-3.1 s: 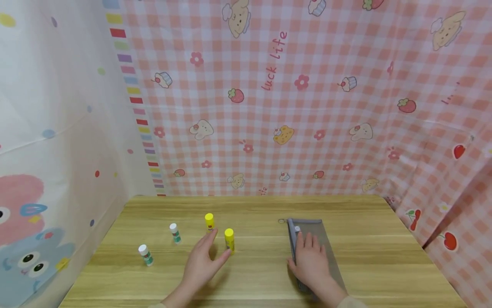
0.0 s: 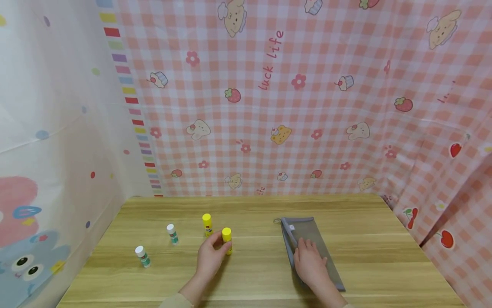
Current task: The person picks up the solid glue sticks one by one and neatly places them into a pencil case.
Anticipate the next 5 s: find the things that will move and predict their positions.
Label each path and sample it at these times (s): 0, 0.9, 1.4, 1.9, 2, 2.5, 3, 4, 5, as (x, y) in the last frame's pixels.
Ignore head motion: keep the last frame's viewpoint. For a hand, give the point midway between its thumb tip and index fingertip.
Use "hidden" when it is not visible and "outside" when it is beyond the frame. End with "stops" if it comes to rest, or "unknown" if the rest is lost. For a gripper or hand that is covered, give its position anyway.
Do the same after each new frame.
yellow glue stick: (228, 241) (236, 242) (248, 243) (259, 243) (262, 244) (272, 245) (281, 247) (288, 250) (302, 236)
left hand: (228, 234) (236, 232) (247, 232) (257, 232) (259, 232) (270, 234) (278, 236) (285, 238) (285, 239)

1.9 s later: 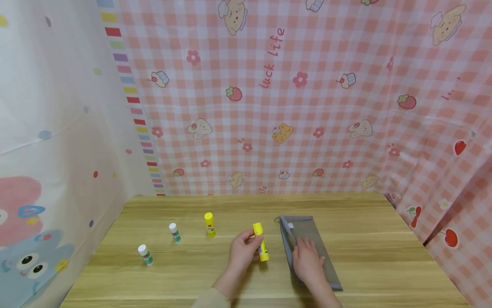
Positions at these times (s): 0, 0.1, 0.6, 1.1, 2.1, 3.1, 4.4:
yellow glue stick: (261, 242) (263, 242) (274, 244) (283, 246) (289, 249) (303, 234) (303, 234)
left hand: (259, 230) (261, 231) (272, 233) (280, 234) (287, 237) (287, 238) (276, 232)

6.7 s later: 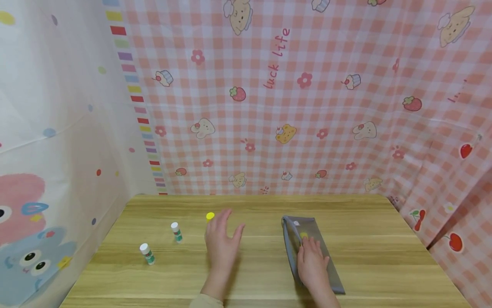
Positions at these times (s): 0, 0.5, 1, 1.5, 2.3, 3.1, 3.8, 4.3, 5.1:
yellow glue stick: (211, 220) (211, 220) (211, 220) (211, 220) (212, 223) (212, 223) (214, 224) (222, 227) (240, 231)
left hand: (237, 215) (223, 210) (215, 210) (210, 212) (211, 216) (212, 218) (214, 218) (221, 219) (239, 222)

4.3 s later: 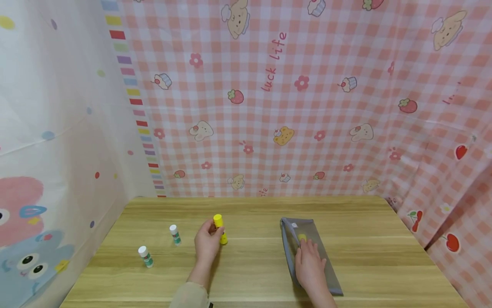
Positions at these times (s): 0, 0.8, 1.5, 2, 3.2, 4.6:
yellow glue stick: (221, 229) (238, 233) (256, 240) (266, 244) (287, 254) (299, 245)
left hand: (220, 221) (238, 224) (254, 229) (265, 233) (285, 241) (286, 237)

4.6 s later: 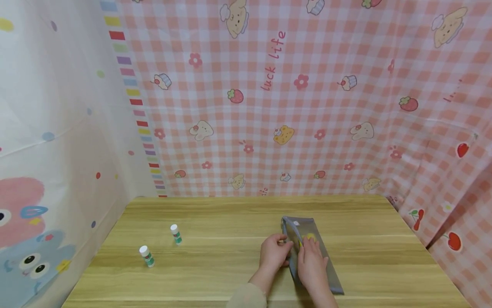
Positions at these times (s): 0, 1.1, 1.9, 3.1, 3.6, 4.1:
left hand: (287, 236) (282, 237) (265, 235) (231, 232) (221, 231) (202, 232)

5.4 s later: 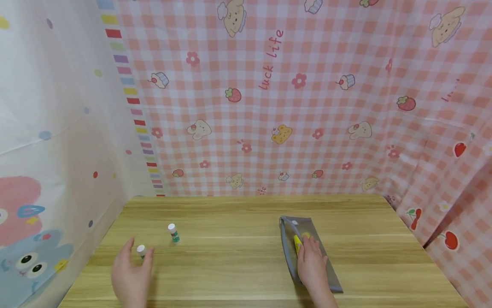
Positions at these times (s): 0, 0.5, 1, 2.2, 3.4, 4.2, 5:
white and green glue stick: (143, 253) (143, 253) (144, 254) (144, 255) (147, 253) (163, 250) (189, 246)
left hand: (146, 240) (142, 241) (145, 245) (147, 249) (149, 245) (164, 241) (189, 236)

